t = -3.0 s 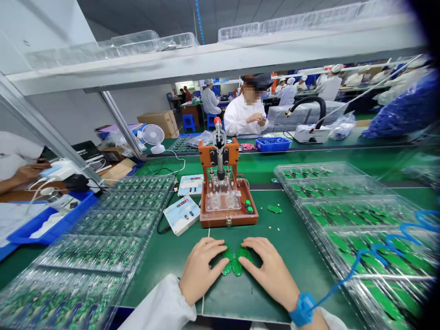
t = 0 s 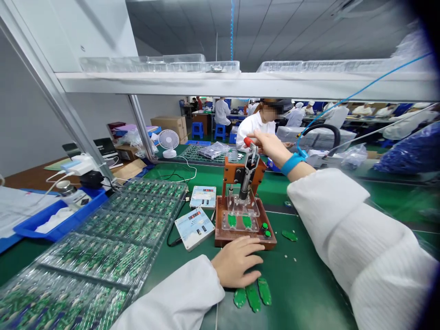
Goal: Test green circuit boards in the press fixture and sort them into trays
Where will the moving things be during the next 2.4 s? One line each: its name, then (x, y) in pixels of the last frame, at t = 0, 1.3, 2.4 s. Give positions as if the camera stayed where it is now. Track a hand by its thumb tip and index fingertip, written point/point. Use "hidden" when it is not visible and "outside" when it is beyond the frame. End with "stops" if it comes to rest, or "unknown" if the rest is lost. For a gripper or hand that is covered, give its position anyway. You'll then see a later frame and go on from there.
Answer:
red-handled press lever: (248, 141) (257, 188) (258, 187)
left hand: (261, 275)/(263, 264) (246, 254)/(249, 252) (206, 231)/(207, 203)
right hand: (250, 127)/(246, 138) (258, 204)/(254, 188) (257, 204)/(256, 187)

